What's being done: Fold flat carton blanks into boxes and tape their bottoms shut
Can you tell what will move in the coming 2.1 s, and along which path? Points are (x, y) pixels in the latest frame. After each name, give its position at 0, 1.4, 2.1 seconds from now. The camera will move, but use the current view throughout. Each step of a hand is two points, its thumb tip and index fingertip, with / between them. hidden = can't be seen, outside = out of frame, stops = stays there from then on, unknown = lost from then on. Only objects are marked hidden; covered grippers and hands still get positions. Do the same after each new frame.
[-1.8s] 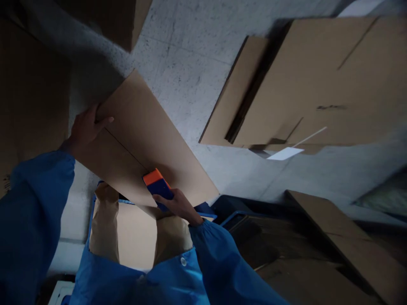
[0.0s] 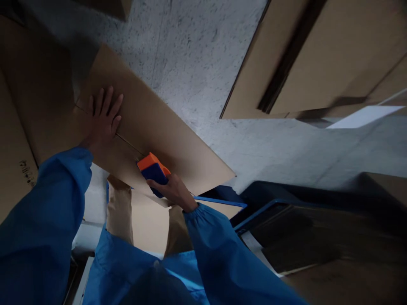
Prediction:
brown cardboard box: (143, 136) (150, 141) (160, 139)
orange and blue tape dispenser: (154, 173) (182, 191) (186, 190)
left hand: (121, 116)/(120, 97) (189, 138)/(183, 137) (129, 124)/(126, 108)
right hand: (148, 180)/(158, 183) (178, 200)/(185, 201) (182, 197)/(186, 198)

